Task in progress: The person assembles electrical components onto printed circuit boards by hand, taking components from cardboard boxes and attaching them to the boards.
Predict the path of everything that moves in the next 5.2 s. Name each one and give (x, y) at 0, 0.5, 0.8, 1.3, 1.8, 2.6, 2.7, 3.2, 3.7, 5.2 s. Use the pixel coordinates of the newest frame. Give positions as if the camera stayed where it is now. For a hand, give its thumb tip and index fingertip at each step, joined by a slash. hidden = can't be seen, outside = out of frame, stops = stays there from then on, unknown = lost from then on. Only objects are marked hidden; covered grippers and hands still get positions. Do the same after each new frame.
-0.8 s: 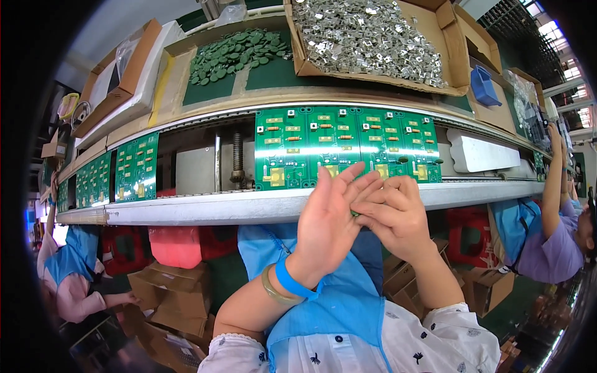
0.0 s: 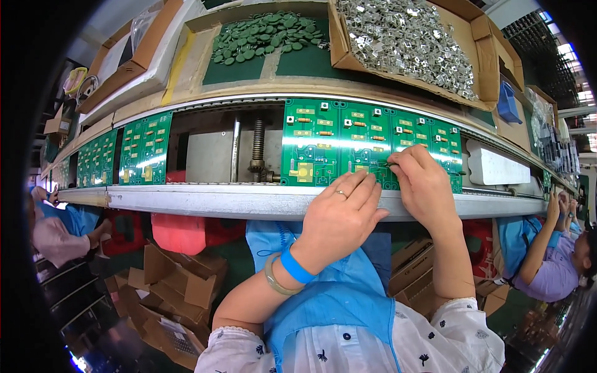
green disc component: hidden hidden hidden hidden (292, 42) (341, 157) (336, 157) (333, 156) (332, 159) hidden
green circuit board: (145, 149) (145, 149) (145, 149) (145, 149) (145, 149) (145, 149) (145, 149) (145, 149) (145, 149) (171, 139)
green circuit board: (101, 159) (101, 159) (101, 159) (101, 159) (101, 159) (101, 159) (101, 159) (101, 159) (101, 159) (116, 157)
left hand: (382, 212)/(379, 187) (384, 217)/(381, 190) (383, 216)/(381, 189) (387, 215)/(382, 192) (395, 217)/(388, 192) (356, 211)/(349, 185) (354, 211)/(346, 184) (357, 210)/(347, 188) (359, 212)/(350, 193) (144, 160)/(129, 164)
right hand: (397, 167)/(394, 161) (394, 166)/(393, 160) (392, 166)/(390, 159) (345, 102)/(342, 94) (299, 42)/(295, 41) (356, 160)/(352, 151) (348, 159)/(345, 153) (344, 161)/(340, 153) (344, 160)/(341, 153) (394, 189)/(401, 167)

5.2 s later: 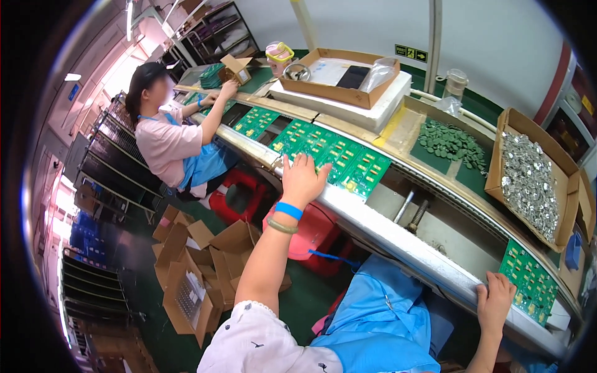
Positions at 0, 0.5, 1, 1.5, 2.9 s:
green circuit board: (358, 169) (449, 226) (472, 245) stops
green circuit board: (306, 145) (389, 187) (415, 205) stops
left hand: (330, 166)/(308, 158) (415, 240)/(400, 218) (362, 80)/(352, 74) (367, 87)/(353, 79) (388, 195)/(384, 195)
right hand: (480, 288)/(491, 275) (520, 297)/(524, 291) (520, 299)/(521, 295) (517, 303)/(524, 296) (520, 297)/(523, 292)

